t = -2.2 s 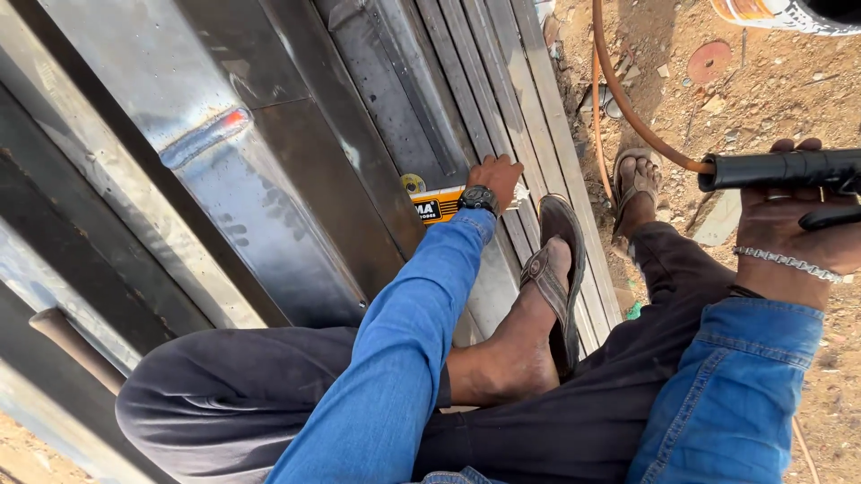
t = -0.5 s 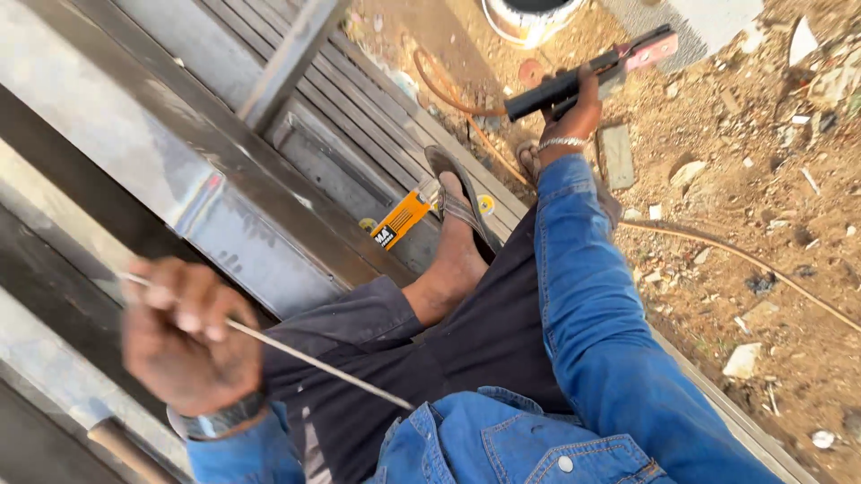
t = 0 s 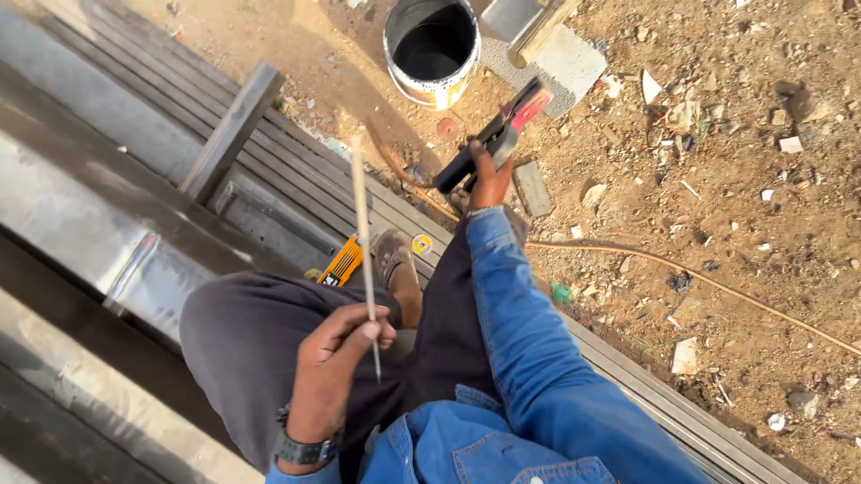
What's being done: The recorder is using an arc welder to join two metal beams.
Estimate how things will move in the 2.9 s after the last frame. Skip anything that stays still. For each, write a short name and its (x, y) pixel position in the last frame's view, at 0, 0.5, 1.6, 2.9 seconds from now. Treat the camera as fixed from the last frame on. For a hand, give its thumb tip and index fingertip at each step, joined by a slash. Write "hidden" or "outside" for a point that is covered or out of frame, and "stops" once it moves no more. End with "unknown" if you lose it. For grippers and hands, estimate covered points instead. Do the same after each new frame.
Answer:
black and red electrode holder: (495, 134) (456, 130) (639, 281) (583, 196)
thin grey welding rod: (366, 255) (348, 132) (100, 290) (201, 325)
left hand: (372, 327)/(383, 313) (385, 173)/(389, 169) (433, 282)/(413, 236) (435, 227)/(420, 210)
right hand: (478, 144)/(483, 135) (439, 158)/(457, 139) (696, 350)/(593, 244) (597, 230)/(566, 205)

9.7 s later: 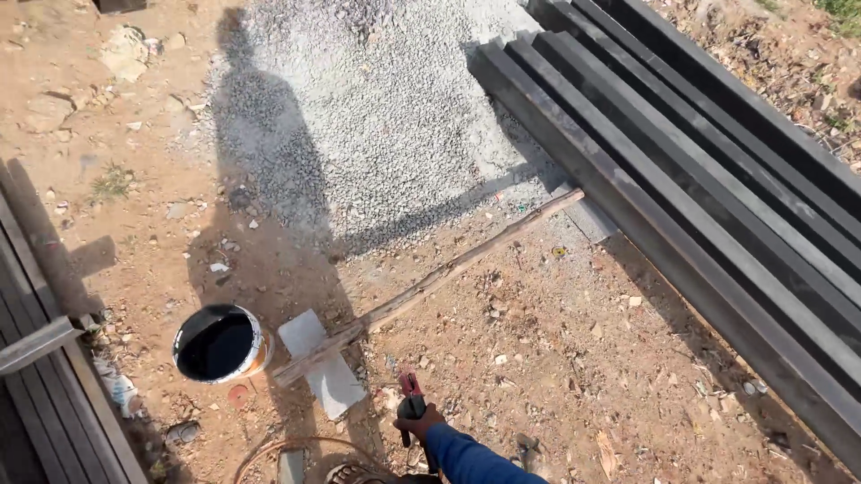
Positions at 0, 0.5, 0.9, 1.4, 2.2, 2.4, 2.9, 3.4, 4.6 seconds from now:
black and red electrode holder: (413, 403) (390, 368) (299, 374) (246, 401) (278, 380) (279, 381) (235, 385) (230, 385) (213, 340)
thin grey welding rod: hidden hidden hidden (188, 433) (212, 403) (214, 399) hidden hidden (120, 324)
right hand: (395, 424)/(425, 413) (375, 376)/(392, 379) (278, 394)/(307, 378) (232, 429)/(258, 397) (260, 399)/(289, 388) (258, 398)/(283, 388) (218, 408)/(247, 384) (217, 411)/(243, 382) (208, 353)/(217, 341)

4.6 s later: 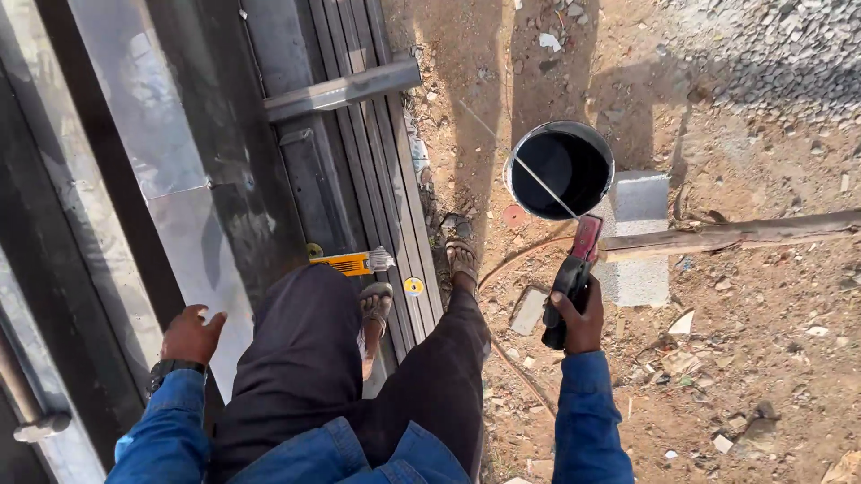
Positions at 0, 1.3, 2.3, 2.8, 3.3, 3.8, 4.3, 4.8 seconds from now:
black and red electrode holder: (572, 280) outside outside outside outside (387, 431) outside (362, 140)
thin grey welding rod: (522, 163) (516, 422) (545, 418) outside outside (363, 137) outside outside
left hand: (227, 315)/(203, 312) (436, 392)/(468, 343) (492, 353)/(503, 309) (428, 258)/(429, 239) (407, 301)/(401, 275) (320, 348)/(408, 306) (220, 133)/(261, 143) (303, 166)/(312, 154)
right hand: (556, 296)/(571, 277) outside outside outside outside (316, 483)/(433, 398) (296, 108)/outside (330, 178)/(388, 128)

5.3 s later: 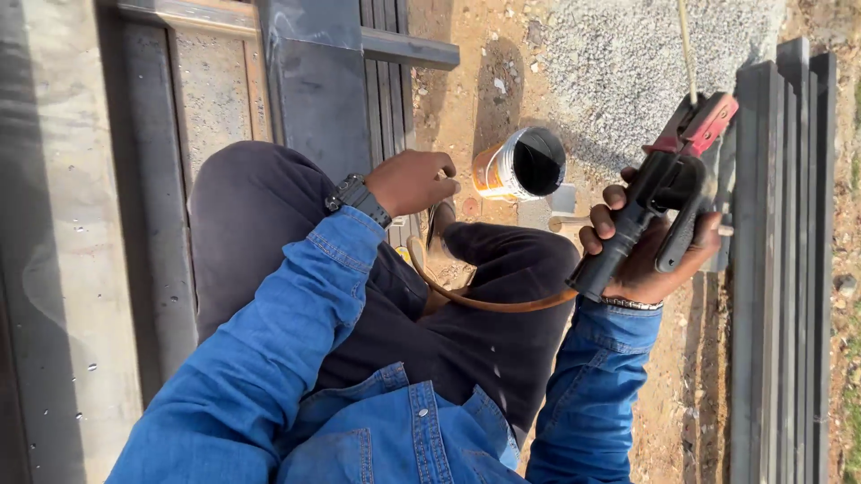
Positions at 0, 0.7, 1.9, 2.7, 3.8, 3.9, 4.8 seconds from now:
black and red electrode holder: (655, 192) (597, 234) (513, 167) (497, 88) (484, 76) (485, 73) (486, 68)
thin grey welding rod: (686, 47) (656, 102) outside outside outside stops
left hand: (453, 186)/(446, 173) (444, 215)/(430, 199) (447, 195)/(474, 149) (488, 97)/(504, 65) (495, 92)/(493, 75) (497, 91)/(494, 75) (501, 96)/(496, 73)
right hand: (723, 225)/(629, 184) (653, 251)/(591, 207) (505, 190)/(511, 146) (487, 126)/(509, 62) (475, 124)/(498, 52) (475, 122)/(498, 49) (473, 113)/(501, 51)

